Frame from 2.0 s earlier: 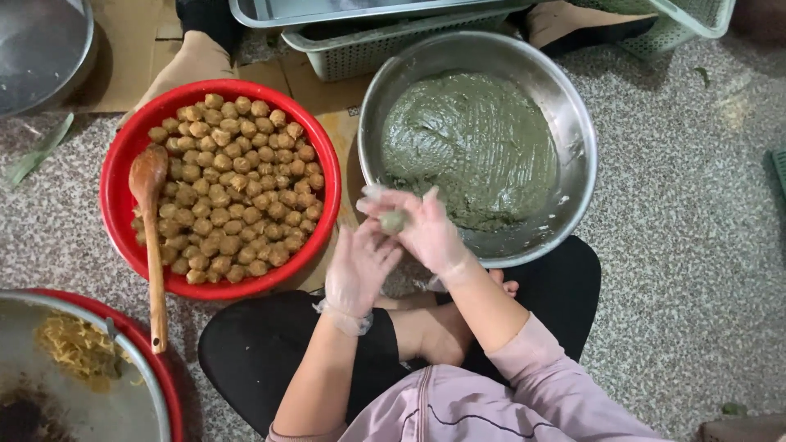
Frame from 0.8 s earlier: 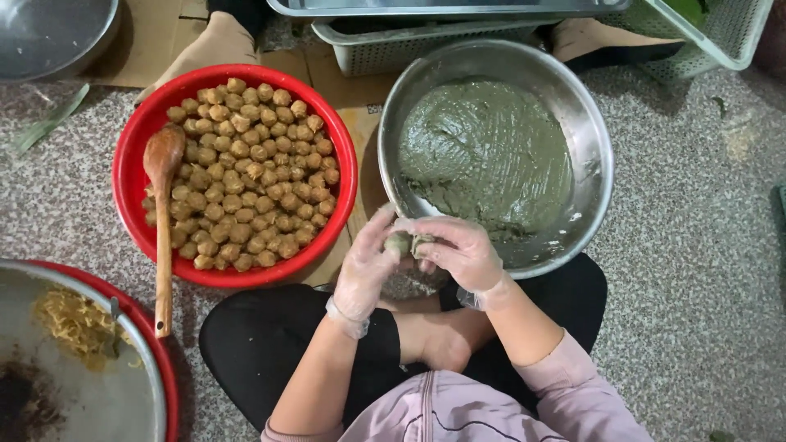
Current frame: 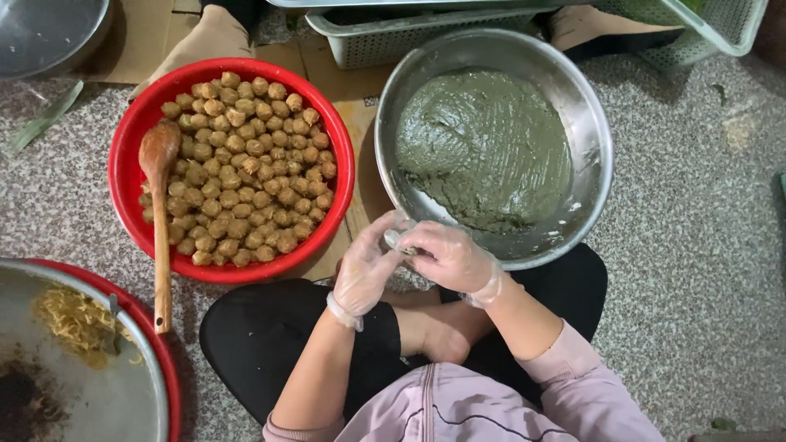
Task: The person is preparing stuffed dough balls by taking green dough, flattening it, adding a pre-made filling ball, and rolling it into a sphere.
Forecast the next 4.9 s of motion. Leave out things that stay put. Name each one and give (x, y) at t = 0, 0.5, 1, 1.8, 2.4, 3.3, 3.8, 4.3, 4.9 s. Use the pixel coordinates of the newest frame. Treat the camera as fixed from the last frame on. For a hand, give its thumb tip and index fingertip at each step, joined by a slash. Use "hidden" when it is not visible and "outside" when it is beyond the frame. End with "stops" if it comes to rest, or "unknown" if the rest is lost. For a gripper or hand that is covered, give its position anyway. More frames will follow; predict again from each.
green dough ball: (407, 249) hidden hidden outside hidden hidden hidden hidden hidden
green dough ball: hidden hidden hidden hidden hidden hidden (413, 240) (394, 235) (368, 229)
left hand: (403, 254)/(400, 218) (397, 244)/(406, 230) (373, 234)/(400, 221) (312, 221)/(355, 198) (325, 214)/(355, 203) (346, 217)/(360, 206) (392, 214)/(415, 222) (340, 232)/(370, 208) (387, 236)/(401, 226)
right hand: (401, 254)/(395, 246) (433, 218)/(440, 183) (346, 251)/(351, 182) outside (452, 190)/(454, 192) (424, 197)/(427, 191) (417, 251)/(407, 221) (327, 325)/(328, 231) (363, 234)/(376, 152)

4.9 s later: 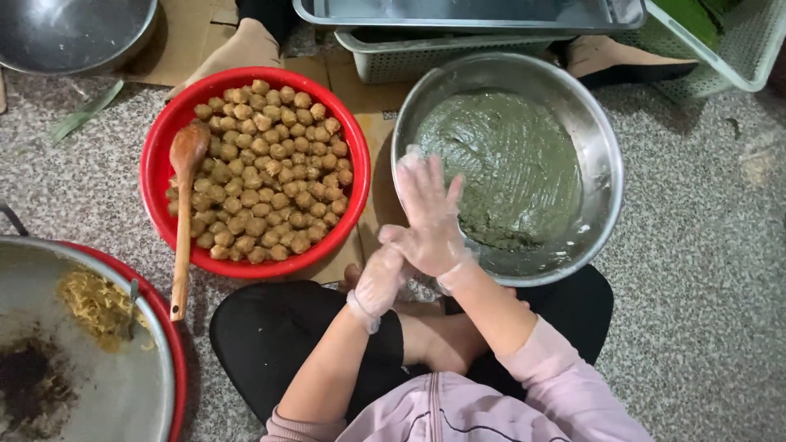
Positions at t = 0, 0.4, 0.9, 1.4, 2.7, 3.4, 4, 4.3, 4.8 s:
green dough ball: (383, 239) (365, 234) (266, 223) (239, 226) (307, 217) (370, 231) (385, 248) (394, 244) (390, 236)
brown filling ball: hidden hidden hidden hidden (319, 216) (374, 228) hidden hidden hidden
left hand: (400, 248)/(414, 238) (364, 240)/(370, 228) (240, 226)/(252, 220) (238, 220)/(241, 207) (297, 221)/(314, 207) (383, 253)/(359, 198) (382, 263)/(376, 233) (392, 248)/(384, 235) (391, 248)/(381, 213)
right hand: (378, 243)/(395, 166) (365, 235)/(362, 201) (276, 214)/(268, 181) (281, 216)/(287, 211) (322, 231)/(312, 200) (380, 231)/(367, 208) (387, 262)/(375, 227) (386, 253)/(378, 236) (396, 244)/(385, 218)

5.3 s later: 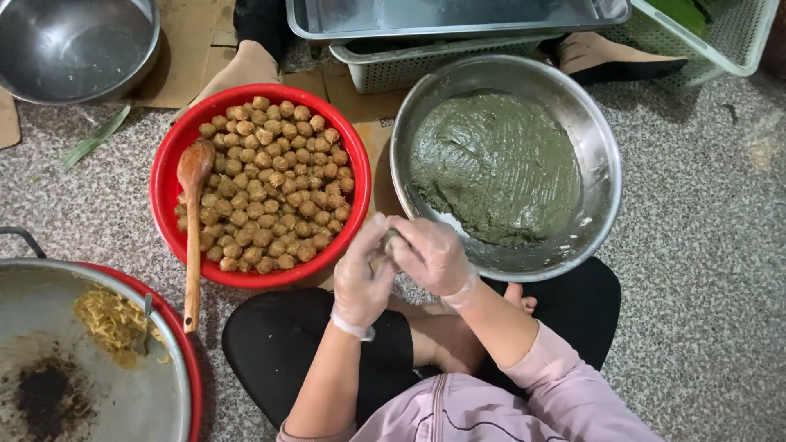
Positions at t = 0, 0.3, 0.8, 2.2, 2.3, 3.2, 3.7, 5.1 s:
green dough ball: (389, 241) (397, 243) (391, 255) (372, 256) (369, 255) hidden hidden hidden
left hand: (393, 252)/(382, 218) (383, 249)/(389, 224) (379, 257)/(390, 243) (365, 234)/(385, 233) (353, 232)/(380, 208) (353, 235)/(371, 206) (400, 239)/(410, 212) (358, 231)/(380, 218)
right hand: (392, 242)/(383, 220) (388, 264)/(391, 217) (378, 273)/(378, 230) (380, 248)/(376, 228) (354, 272)/(367, 226) (341, 243)/(347, 175) (337, 327)/(321, 247) (483, 227)/(460, 194)

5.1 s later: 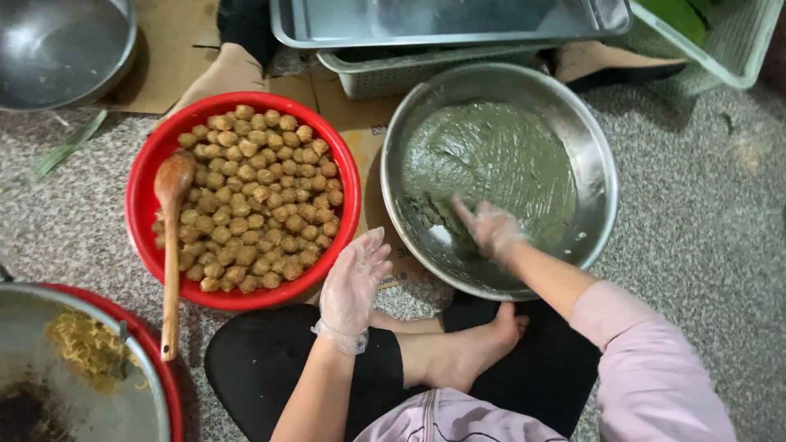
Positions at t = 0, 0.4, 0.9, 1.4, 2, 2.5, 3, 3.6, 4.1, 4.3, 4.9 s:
green dough ball: hidden hidden (478, 213) (461, 254) (474, 252) hidden hidden (368, 269) (274, 247) (205, 277) (234, 253)
left hand: (348, 247)/(371, 232) (359, 243)/(377, 232) (413, 248)/(420, 245) (453, 234)/(458, 250) (454, 229)/(457, 217) (450, 231)/(455, 212) (368, 254)/(396, 253) (355, 250)/(375, 236) (252, 251)/(260, 221) (191, 271)/(191, 255) (219, 247)/(213, 233)
right hand: (477, 236)/(454, 202) (471, 238)/(445, 208) (468, 222)/(470, 200) (456, 271)/(459, 233) (462, 257)/(465, 238) (394, 288)/(411, 221) (324, 337)/(317, 247) (367, 264)/(370, 222) (269, 240)/(268, 203) (247, 239)/(235, 230) (277, 240)/(268, 226)

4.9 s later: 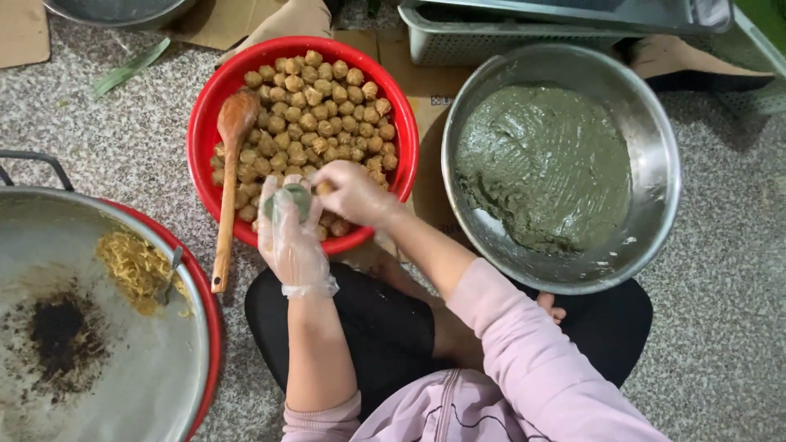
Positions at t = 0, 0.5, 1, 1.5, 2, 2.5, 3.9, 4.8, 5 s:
green dough ball: (289, 203) (357, 206) (392, 224) (412, 214) (425, 227) (432, 237) (433, 256) hidden hidden
brown filling ball: (324, 188) (374, 204) hidden hidden hidden hidden hidden hidden hidden
left hand: (277, 194)/(269, 179) (389, 217)/(361, 193) (402, 233)/(397, 203) (417, 234)/(424, 225) (427, 246)/(425, 226) (415, 225)/(417, 229) (421, 222)/(439, 243) (432, 224)/(427, 227) (421, 235)/(437, 215)
right hand: (322, 198)/(316, 183) (373, 214)/(370, 196) (398, 238)/(386, 189) (416, 222)/(417, 197) (423, 265)/(435, 208) (434, 269)/(438, 214) (429, 267)/(428, 239) (478, 204)/(487, 188) (397, 280)/(409, 206)

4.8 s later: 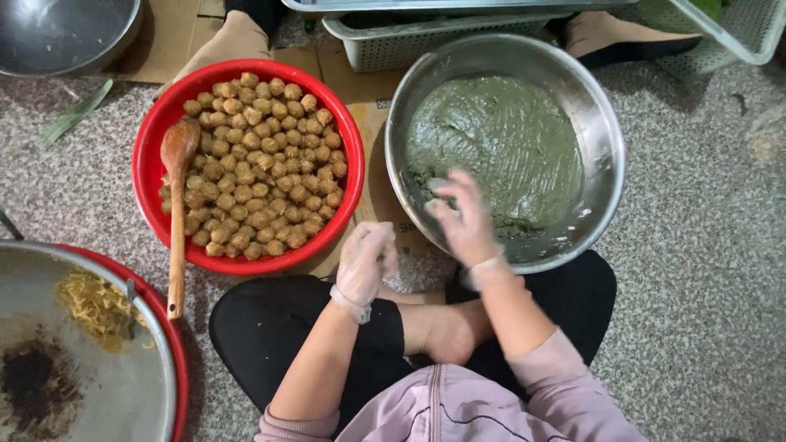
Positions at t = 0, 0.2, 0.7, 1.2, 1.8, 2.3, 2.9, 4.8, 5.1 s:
left hand: (387, 225)/(384, 229) (382, 238)/(397, 217) (381, 232)/(417, 232) (336, 214)/(370, 223) (372, 216)/(395, 210) (381, 228)/(383, 212) (402, 247)/(392, 203) (366, 238)/(393, 224) (376, 222)/(409, 217)
right hand: (428, 200)/(436, 184) (352, 283)/(354, 211) (351, 231)/(358, 153) (362, 259)/(359, 245) (457, 189)/(408, 203) (433, 200)/(431, 202) (454, 226)/(450, 209) (367, 250)/(332, 195) (349, 249)/(350, 214)

